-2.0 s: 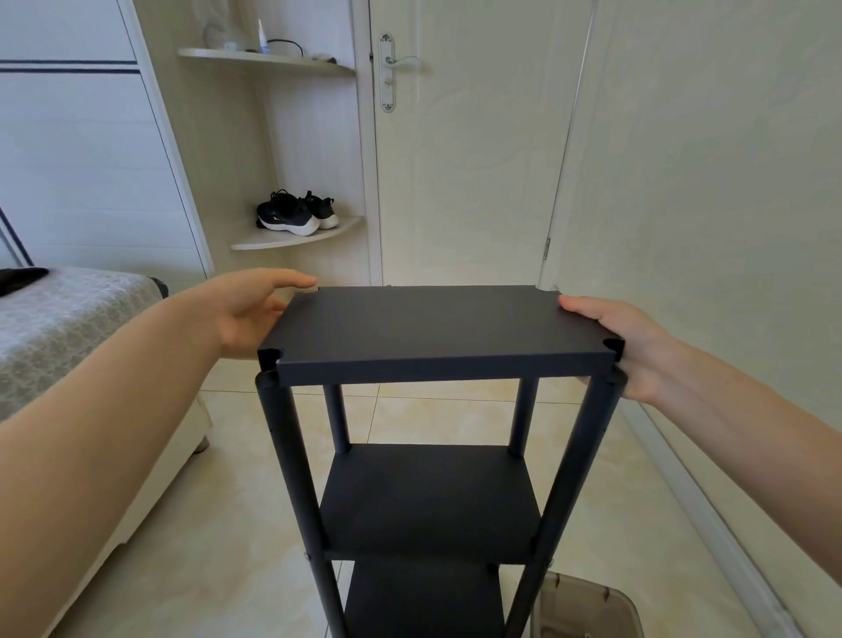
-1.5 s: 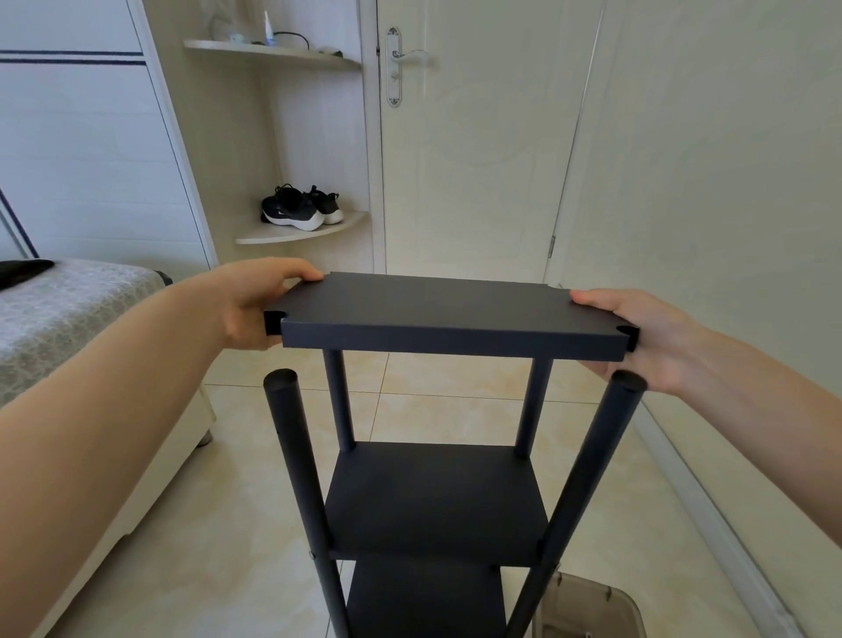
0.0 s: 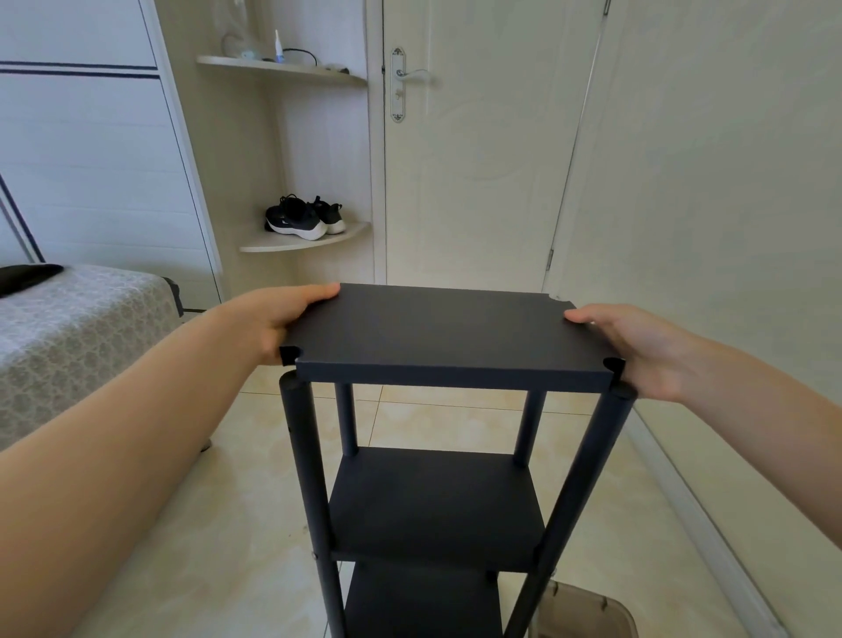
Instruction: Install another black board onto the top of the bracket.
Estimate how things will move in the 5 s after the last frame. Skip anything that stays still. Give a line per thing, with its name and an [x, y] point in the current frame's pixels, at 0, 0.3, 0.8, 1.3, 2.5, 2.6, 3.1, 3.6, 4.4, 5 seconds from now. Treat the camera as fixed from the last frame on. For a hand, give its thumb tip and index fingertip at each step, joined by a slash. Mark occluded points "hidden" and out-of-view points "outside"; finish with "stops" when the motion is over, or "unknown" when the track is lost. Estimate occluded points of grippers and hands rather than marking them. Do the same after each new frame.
left hand: [346, 294]/[343, 318] [336, 313]/[340, 326] [337, 306]/[338, 320] [337, 305]/[333, 320] [324, 313]/[319, 331] [323, 311]/[318, 329] [330, 315]/[321, 334] [329, 316]/[320, 335] [332, 299]/[329, 318] [331, 301]/[328, 319]
right hand: [562, 315]/[548, 329] [561, 331]/[539, 343] [564, 314]/[552, 323] [562, 304]/[558, 313] [559, 326]/[550, 320] [553, 325]/[541, 299] [556, 333]/[543, 315] [574, 311]/[546, 309] [569, 312]/[554, 319] [561, 316]/[542, 323]

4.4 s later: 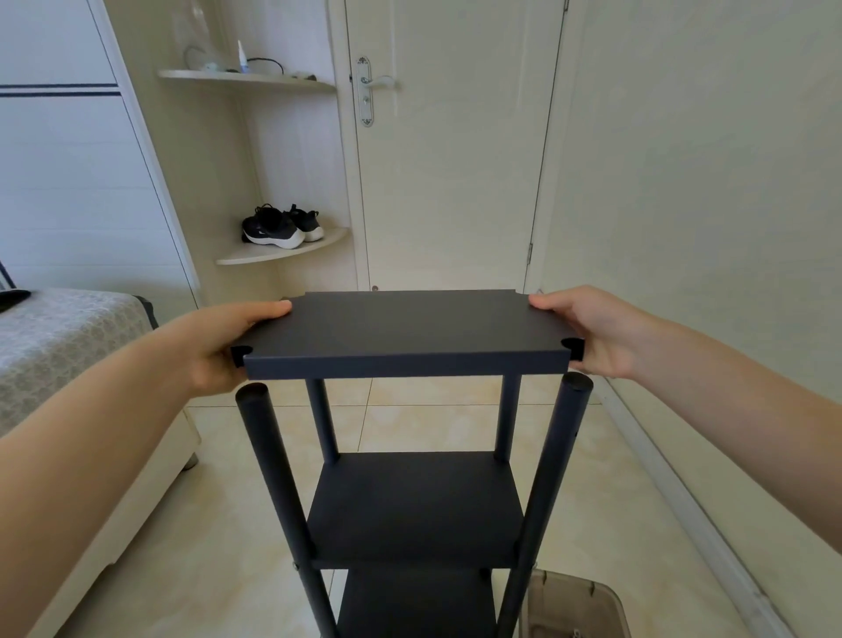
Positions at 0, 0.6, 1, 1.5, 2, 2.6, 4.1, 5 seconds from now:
black shelf board with notched corners: [409, 328] [405, 334] [413, 334] [416, 343] [416, 340] [412, 348] [426, 345] [430, 339]
left hand: [293, 308]/[293, 327] [291, 310]/[291, 328] [301, 307]/[299, 327] [303, 321]/[306, 345] [304, 320]/[304, 341] [296, 330]/[301, 348] [296, 317]/[302, 354] [326, 328]/[339, 371]
right hand: [527, 305]/[513, 313] [521, 309]/[505, 318] [523, 312]/[506, 321] [527, 318]/[507, 331] [524, 312]/[509, 324] [525, 314]/[510, 337] [485, 352]/[471, 345] [476, 332]/[474, 323]

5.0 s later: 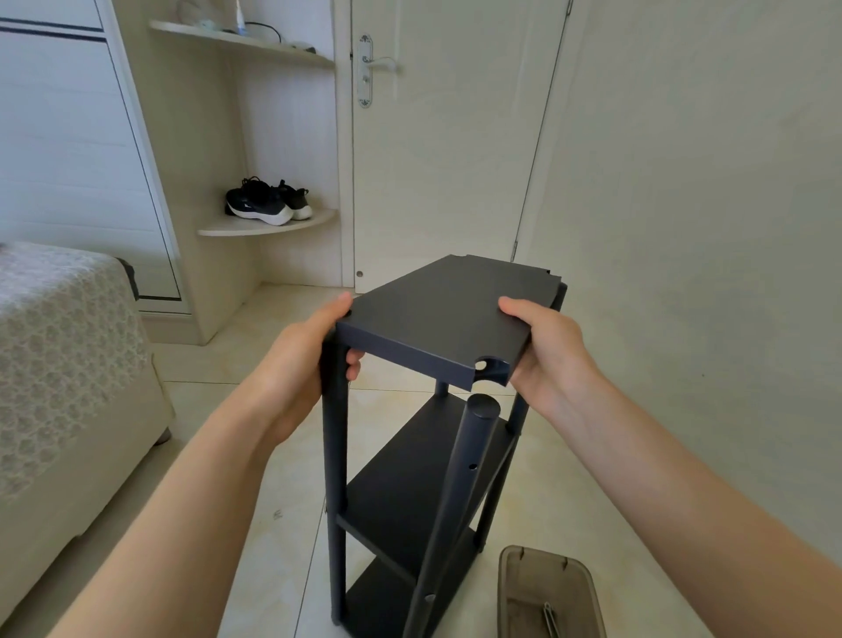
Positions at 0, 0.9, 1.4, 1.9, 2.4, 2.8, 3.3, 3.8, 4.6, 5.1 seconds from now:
black shelf board with notched corners: [450, 312] [455, 316] [486, 312] [476, 312] [477, 317] [479, 316] [480, 310] [468, 314] [460, 327] [441, 321]
black four-post shelf rack: [424, 480] [427, 483] [441, 484] [441, 481] [442, 481] [446, 481] [446, 480] [441, 484] [439, 489] [428, 483]
left hand: [351, 294]/[361, 337] [381, 335]/[389, 360] [429, 303]/[452, 340] [421, 303]/[439, 339] [427, 307]/[430, 335] [424, 291]/[443, 331] [432, 306]/[441, 331] [414, 327]/[420, 341] [411, 332]/[417, 346] [406, 329]/[428, 335]
right hand: [494, 308]/[490, 301] [497, 304]/[493, 309] [521, 299]/[517, 311] [515, 296]/[508, 307] [519, 304]/[509, 315] [531, 326]/[526, 332] [530, 320]/[523, 327] [517, 331]/[509, 334] [512, 348]/[505, 351] [505, 337]/[496, 343]

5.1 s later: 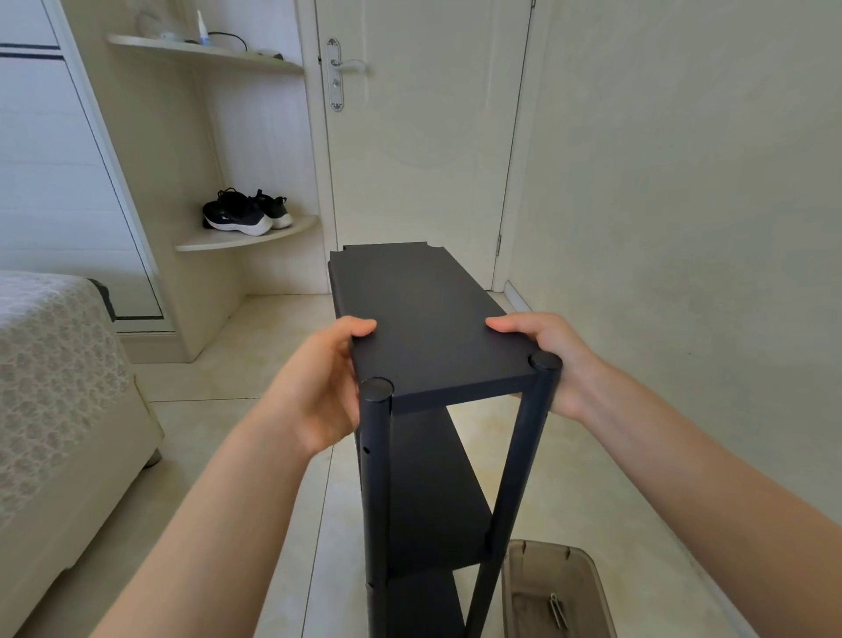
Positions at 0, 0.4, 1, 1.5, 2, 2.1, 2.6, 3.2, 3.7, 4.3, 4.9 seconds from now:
black shelf board with notched corners: [418, 317] [427, 315] [422, 306] [398, 306] [383, 310] [381, 308] [394, 306] [395, 310] [392, 310] [393, 298] [398, 311]
black four-post shelf rack: [418, 483] [425, 471] [424, 453] [412, 458] [401, 470] stops
left hand: [382, 328]/[406, 333] [368, 300]/[388, 307] [363, 305]/[382, 308] [358, 312]/[367, 316] [382, 322]/[377, 327] [381, 321]/[375, 322] [294, 310]/[305, 350] [259, 302]/[276, 330] [270, 311]/[281, 331] [269, 298]/[285, 321] [277, 313]/[290, 337]
right hand: [484, 328]/[476, 335] [501, 320]/[493, 330] [569, 312]/[559, 313] [500, 327]/[493, 330] [500, 297]/[487, 305] [492, 304]/[481, 311] [498, 314]/[497, 318] [506, 313]/[506, 319] [505, 308]/[505, 311] [506, 301]/[498, 301] [505, 303]/[503, 309]

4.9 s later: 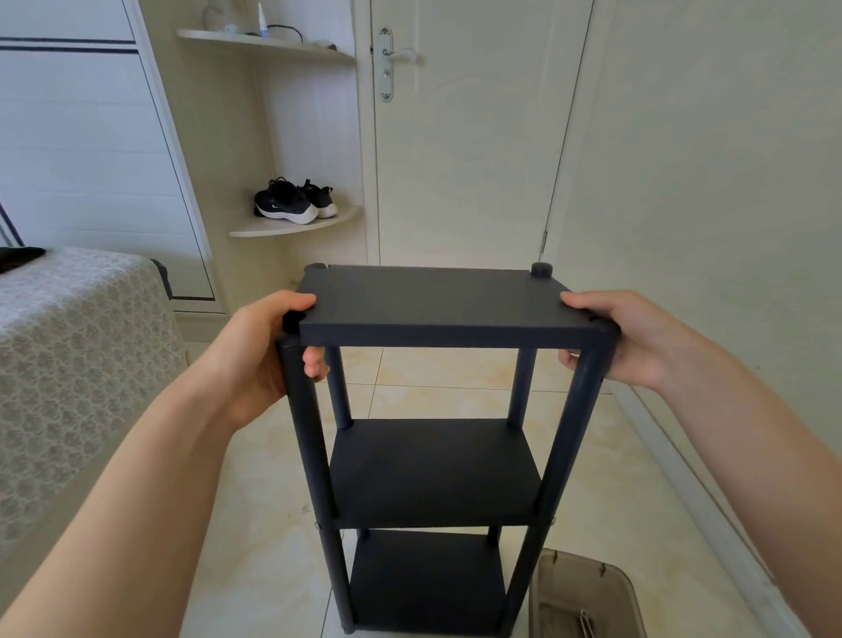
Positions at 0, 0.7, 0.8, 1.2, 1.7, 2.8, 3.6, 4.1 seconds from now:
black shelf board with notched corners: [438, 301] [439, 310] [438, 312] [437, 317] [436, 319] [396, 308] [407, 304] [396, 300]
black four-post shelf rack: [433, 471] [434, 473] [434, 474] [432, 472] [431, 478] [406, 461] [409, 470] [397, 467]
left hand: [317, 297]/[328, 321] [318, 311]/[336, 328] [318, 312]/[338, 330] [317, 322]/[343, 341] [317, 301]/[354, 333] [293, 314]/[326, 327] [385, 334]/[394, 321] [374, 328]/[382, 316]
right hand: [553, 299]/[550, 305] [558, 305]/[554, 309] [558, 310]/[551, 315] [553, 317]/[550, 322] [559, 311]/[554, 316] [582, 309]/[568, 308] [420, 328]/[408, 324] [411, 330]/[391, 323]

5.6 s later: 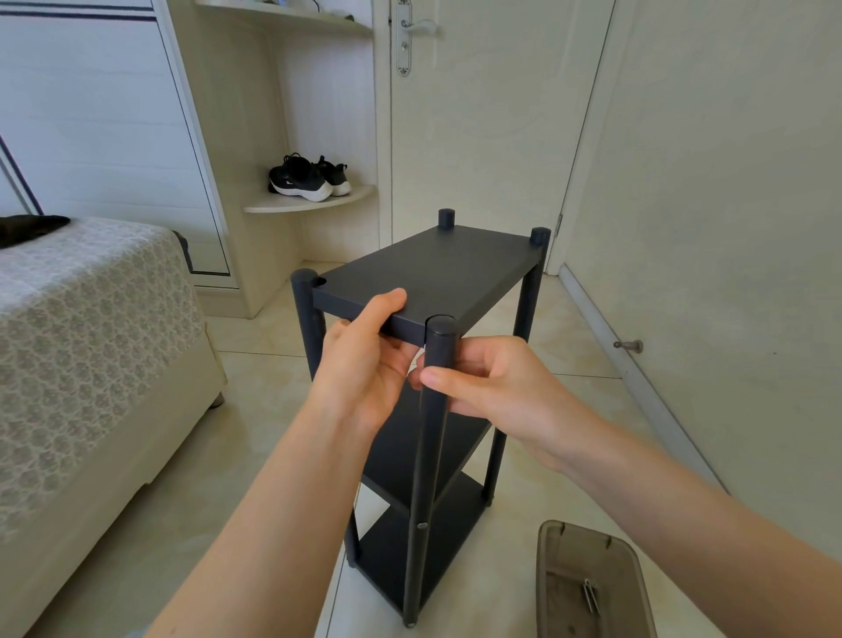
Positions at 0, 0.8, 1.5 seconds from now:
left hand: [407, 294]/[404, 288] [404, 312]/[404, 307] [396, 305]/[400, 296]
right hand: [419, 368]/[413, 364] [460, 308]/[432, 337] [481, 257]/[478, 260]

